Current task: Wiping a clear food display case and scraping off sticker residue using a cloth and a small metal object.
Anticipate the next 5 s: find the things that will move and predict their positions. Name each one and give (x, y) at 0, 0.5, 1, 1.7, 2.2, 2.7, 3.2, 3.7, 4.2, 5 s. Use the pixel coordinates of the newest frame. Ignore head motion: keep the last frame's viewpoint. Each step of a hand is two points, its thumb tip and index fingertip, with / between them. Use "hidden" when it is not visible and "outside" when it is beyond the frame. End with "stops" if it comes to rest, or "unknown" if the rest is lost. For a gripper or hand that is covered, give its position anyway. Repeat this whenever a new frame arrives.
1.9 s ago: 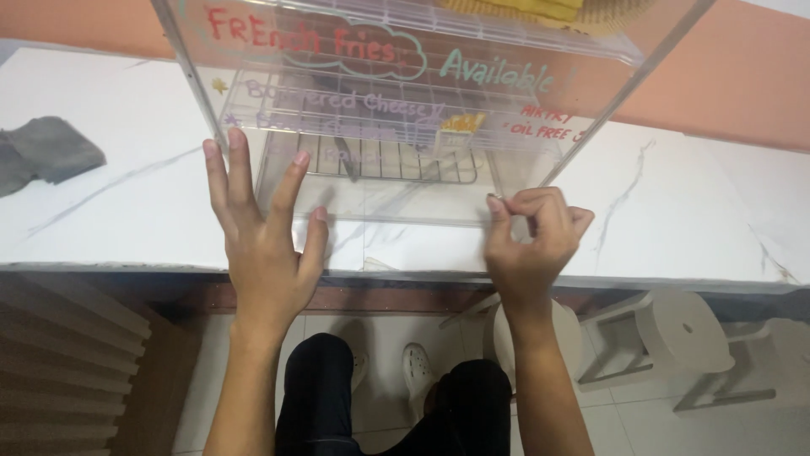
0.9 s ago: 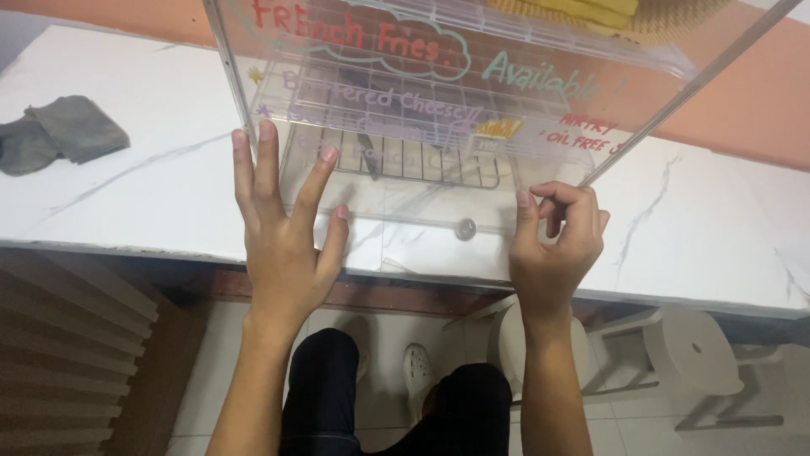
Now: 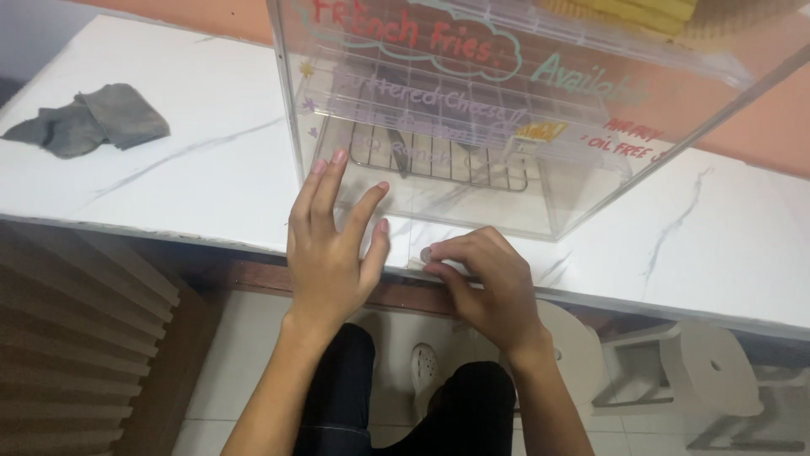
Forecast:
small silver coin: (427, 255) (466, 253) (574, 220) (580, 197) (576, 200) (547, 201) (539, 201) (541, 212) (590, 204) (611, 205)
left hand: (381, 221)/(384, 188) (376, 240)/(382, 221) (329, 126)/(228, 72) (329, 138)/(313, 104) stops
right hand: (429, 269)/(431, 250) (468, 261)/(466, 255) (571, 227)/(579, 220) (583, 199)/(594, 199) (570, 201)/(586, 206) (544, 205)/(561, 208) (543, 204)/(558, 204) (561, 210)/(571, 215) (601, 204)/(618, 205) (606, 209)/(624, 211)

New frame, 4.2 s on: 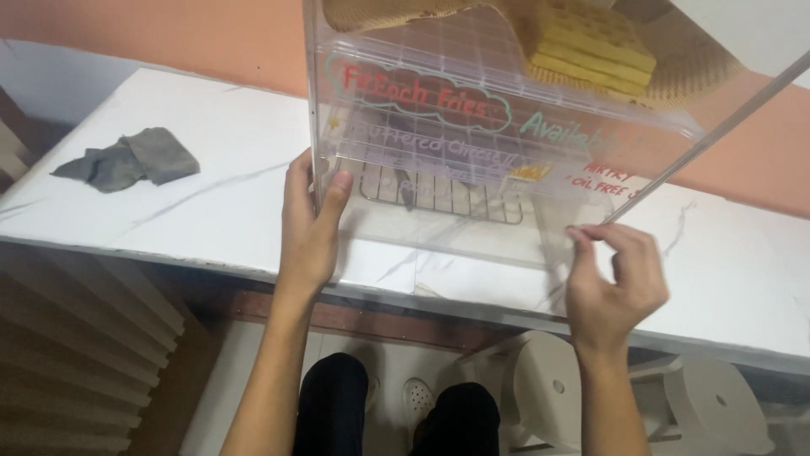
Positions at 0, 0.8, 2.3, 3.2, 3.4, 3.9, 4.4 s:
small silver coin: (572, 228) (590, 228) (544, 227) (559, 213) (539, 220) (543, 237) (497, 259)
right hand: (582, 227)/(595, 228) (586, 232)/(601, 233) (557, 225)/(570, 227) (555, 218)/(567, 221) (533, 233)/(540, 231) (554, 239)/(561, 237) (519, 250)/(527, 252)

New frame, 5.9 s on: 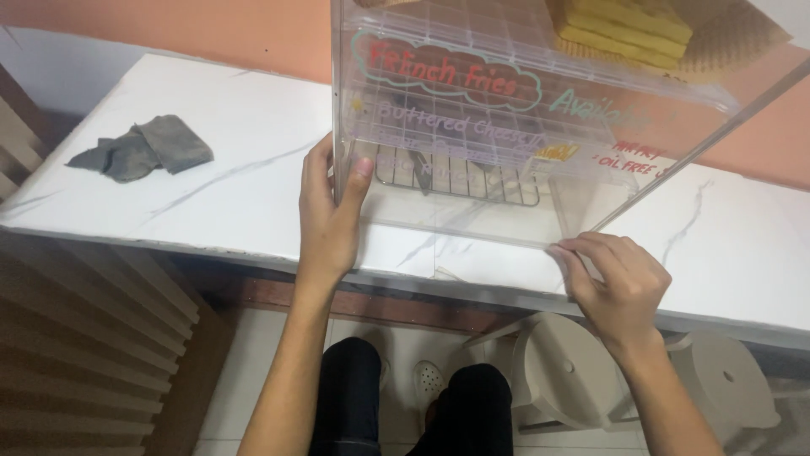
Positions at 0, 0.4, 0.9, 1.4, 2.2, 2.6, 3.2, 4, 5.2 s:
small silver coin: (552, 246) (556, 241) (555, 237) (537, 238) (526, 232) (526, 235) (548, 231) (537, 234) hidden
right hand: (565, 245)/(575, 243) (571, 236)/(581, 234) (568, 232)/(579, 235) (546, 236)/(558, 236) (530, 237)/(539, 234) (535, 235)/(546, 233) (543, 235)/(557, 235) (542, 234)/(558, 239) (632, 223)/(626, 219)

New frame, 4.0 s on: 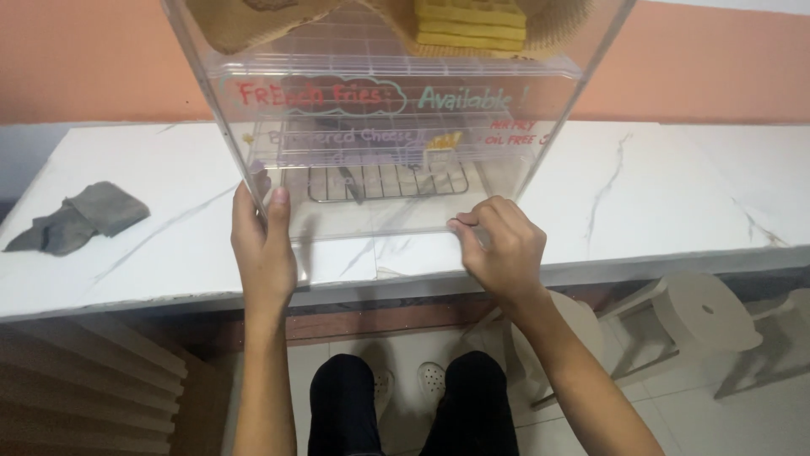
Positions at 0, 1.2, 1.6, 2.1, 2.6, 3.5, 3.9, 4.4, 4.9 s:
grey cloth: (82, 218) (82, 218) (82, 218) (133, 232) (409, 231) (507, 229) (502, 226) (530, 227) (504, 227)
left hand: (279, 191)/(271, 167) (278, 185)/(254, 157) (128, 171)/(147, 148) (151, 227)/(138, 225) (427, 226)/(411, 219) (532, 231)/(542, 220) (504, 238)/(518, 225) (510, 233)/(519, 227) (500, 220)/(500, 210)
right hand: (457, 221)/(470, 222) (552, 193)/(546, 190) (546, 196)/(538, 194) (548, 199)/(539, 195) stops

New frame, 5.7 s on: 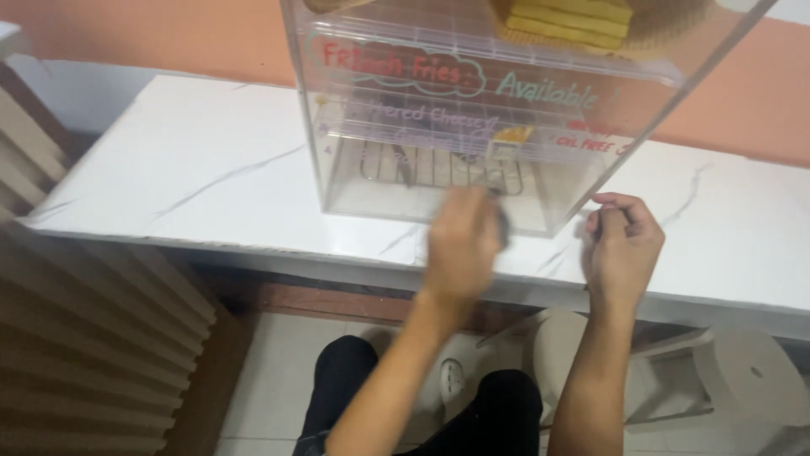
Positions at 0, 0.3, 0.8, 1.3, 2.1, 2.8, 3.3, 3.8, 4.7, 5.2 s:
grey cloth: (494, 220) (565, 219) (390, 219) (598, 172) (278, 193) (259, 198) stops
left hand: (488, 206)/(493, 203) (567, 233)/(580, 221) (410, 223)/(418, 208) (636, 201)/(664, 165) (282, 206)/(285, 190) (365, 198)/(302, 125) (371, 206)/(311, 124) (358, 201)/(316, 133) (362, 194)/(305, 122) (351, 193)/(300, 118)
right hand: (607, 207)/(599, 200) (616, 205)/(607, 199) (620, 208)/(612, 198) (628, 209)/(615, 202) (629, 211)/(619, 203) (620, 211)/(610, 206) (605, 232)/(610, 230) (443, 180)/(441, 179) (370, 159)/(379, 156) (347, 155)/(358, 151)

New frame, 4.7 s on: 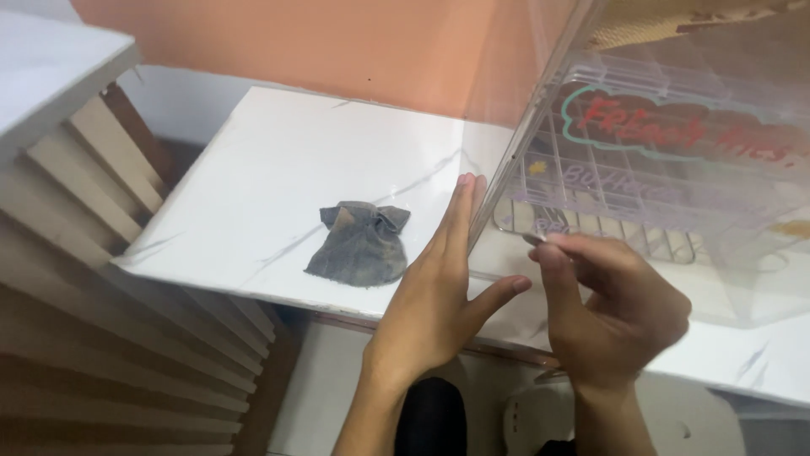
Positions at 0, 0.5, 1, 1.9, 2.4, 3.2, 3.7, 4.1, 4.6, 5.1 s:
small silver coin: (534, 239) (519, 229) (516, 255) (527, 250) (529, 226) (543, 256) (528, 244) (541, 214) (519, 211) (515, 212)
left hand: (530, 286)/(460, 175) (511, 280)/(458, 172) (524, 311)/(462, 190) (503, 288)/(467, 195) (509, 296)/(464, 192) (502, 293)/(457, 189) (503, 287)/(458, 189) (499, 291)/(448, 186) (490, 288)/(438, 191) (488, 284)/(431, 190)
right hand: (550, 240)/(565, 239) (519, 231)/(540, 230) (521, 255)/(538, 256) (526, 268)/(548, 268) (523, 248)/(543, 254) (542, 252)/(561, 257) (535, 243)/(539, 244) (528, 226)/(548, 239) (514, 217)/(537, 239) (521, 217)/(542, 235)

